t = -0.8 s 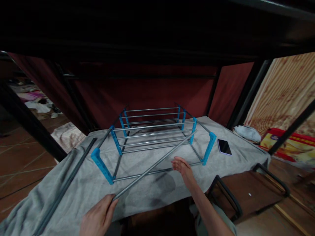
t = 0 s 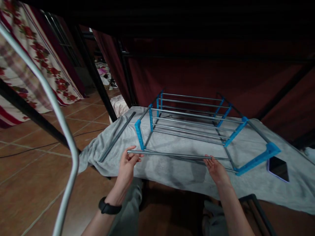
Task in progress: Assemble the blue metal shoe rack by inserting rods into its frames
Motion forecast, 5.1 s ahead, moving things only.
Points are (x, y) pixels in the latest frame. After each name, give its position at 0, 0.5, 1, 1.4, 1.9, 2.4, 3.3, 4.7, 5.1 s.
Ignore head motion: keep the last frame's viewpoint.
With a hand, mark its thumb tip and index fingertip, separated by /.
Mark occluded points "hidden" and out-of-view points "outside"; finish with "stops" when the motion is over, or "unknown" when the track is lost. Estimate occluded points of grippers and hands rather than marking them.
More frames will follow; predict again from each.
gray metal rod: (175, 155) (171, 146) (177, 125) (202, 101) (191, 142) (176, 143) stops
left hand: (139, 152)/(135, 147) (165, 145)/(165, 143) (186, 130)/(186, 123) (197, 127)/(201, 118) (181, 144)/(191, 139) (176, 147)/(183, 143) (165, 143)/(170, 141) (168, 143)/(171, 143) (168, 144)/(172, 143)
right hand: (211, 158)/(211, 158) (207, 156)/(207, 155) (210, 156)/(212, 155) (201, 152)/(202, 151) (206, 153)/(207, 150) (208, 153)/(209, 152) (220, 152)/(223, 152) (229, 156)/(229, 152) (230, 155)/(229, 152)

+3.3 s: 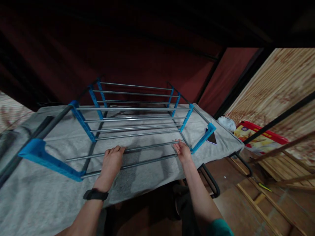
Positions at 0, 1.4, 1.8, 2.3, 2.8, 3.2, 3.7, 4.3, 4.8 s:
gray metal rod: (133, 149) (135, 151) (135, 151) (138, 152) (142, 151) (142, 151) (143, 151) (141, 151) (140, 150)
left hand: (118, 155)/(126, 149) (121, 153)/(127, 151) (122, 154)/(128, 151) (127, 156)/(133, 152) (131, 156)/(136, 153) (131, 155)/(136, 151) (126, 155)/(131, 153) (119, 156)/(121, 154) (116, 156)/(119, 155)
right hand: (178, 142)/(181, 141) (186, 142)/(185, 139) (186, 142)/(185, 139) (187, 143)/(185, 141) (187, 144)/(185, 142) (187, 144)/(186, 142) (188, 145)/(186, 142) (187, 143)/(185, 140) (186, 142)/(185, 140)

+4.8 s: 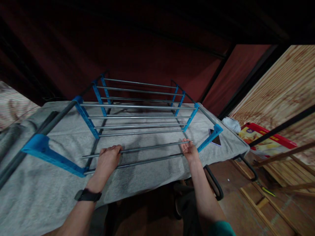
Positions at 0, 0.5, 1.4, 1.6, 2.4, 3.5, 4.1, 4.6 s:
gray metal rod: (143, 148) (142, 148) (141, 145) (140, 145) (141, 146) (147, 147) (148, 151) (151, 157)
left hand: (119, 153)/(121, 153) (118, 152)/(121, 152) (119, 148)/(117, 145) (112, 147)/(108, 146) (111, 150)/(108, 149) (115, 151)/(111, 150) (113, 154)/(113, 157) (114, 164)/(113, 168)

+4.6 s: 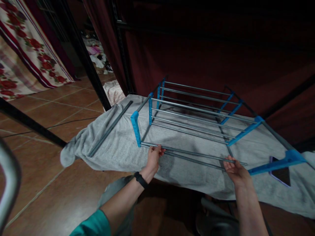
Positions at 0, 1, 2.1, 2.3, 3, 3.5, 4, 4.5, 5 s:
gray metal rod: (188, 153) (187, 155) (181, 157) (177, 155) (179, 155) stops
left hand: (162, 145)/(159, 148) (167, 151)/(168, 157) (172, 160)/(180, 155) (170, 159)/(179, 155) (173, 157)/(175, 153) stops
right hand: (235, 163)/(234, 160) (234, 167)/(234, 164) (233, 167)/(233, 164) (233, 166)/(233, 164) (238, 165)/(239, 165) stops

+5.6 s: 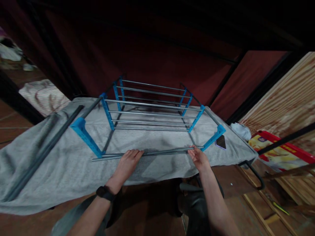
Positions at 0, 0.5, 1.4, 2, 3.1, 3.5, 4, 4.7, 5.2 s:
gray metal rod: (149, 154) (153, 155) (162, 158) (159, 156) (116, 137) (132, 121) (173, 113) (149, 150) (150, 152)
left hand: (137, 158)/(144, 153) (138, 159)/(145, 154) (134, 160)/(136, 159) (113, 155)/(116, 150) (133, 142)/(125, 133) (155, 144)/(152, 134) (150, 145)/(152, 139) (136, 155)/(143, 150) (141, 156)/(146, 151)
right hand: (194, 148)/(195, 147) (195, 151)/(196, 151) (202, 161)/(211, 160) (202, 160)/(211, 159) (177, 161)/(179, 160) (166, 168)/(166, 167) (171, 157)/(170, 155) (188, 145)/(187, 143) (188, 146)/(187, 146)

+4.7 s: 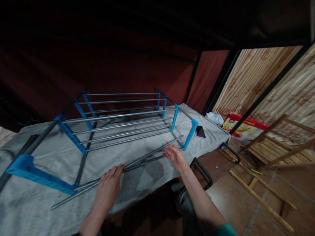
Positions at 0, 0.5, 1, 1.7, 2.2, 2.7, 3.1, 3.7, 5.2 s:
gray metal rod: (130, 165) (133, 167) (134, 167) (132, 166) (136, 164) (135, 165) (137, 165) (133, 162) (140, 159)
left hand: (116, 176)/(124, 166) (123, 174)/(129, 166) (126, 172)/(130, 166) (124, 173)/(131, 165) (126, 174)/(132, 164) (127, 173)/(132, 163) (126, 174)/(131, 163) (36, 184)/(54, 175) (69, 186)/(69, 181)
right hand: (169, 147)/(168, 144) (170, 147)/(170, 147) (172, 147)/(172, 147) (183, 148)/(184, 148) (183, 148)/(187, 143) (178, 151)/(181, 148) (151, 160)/(148, 159) (150, 157)/(149, 158) (149, 156)/(148, 158)

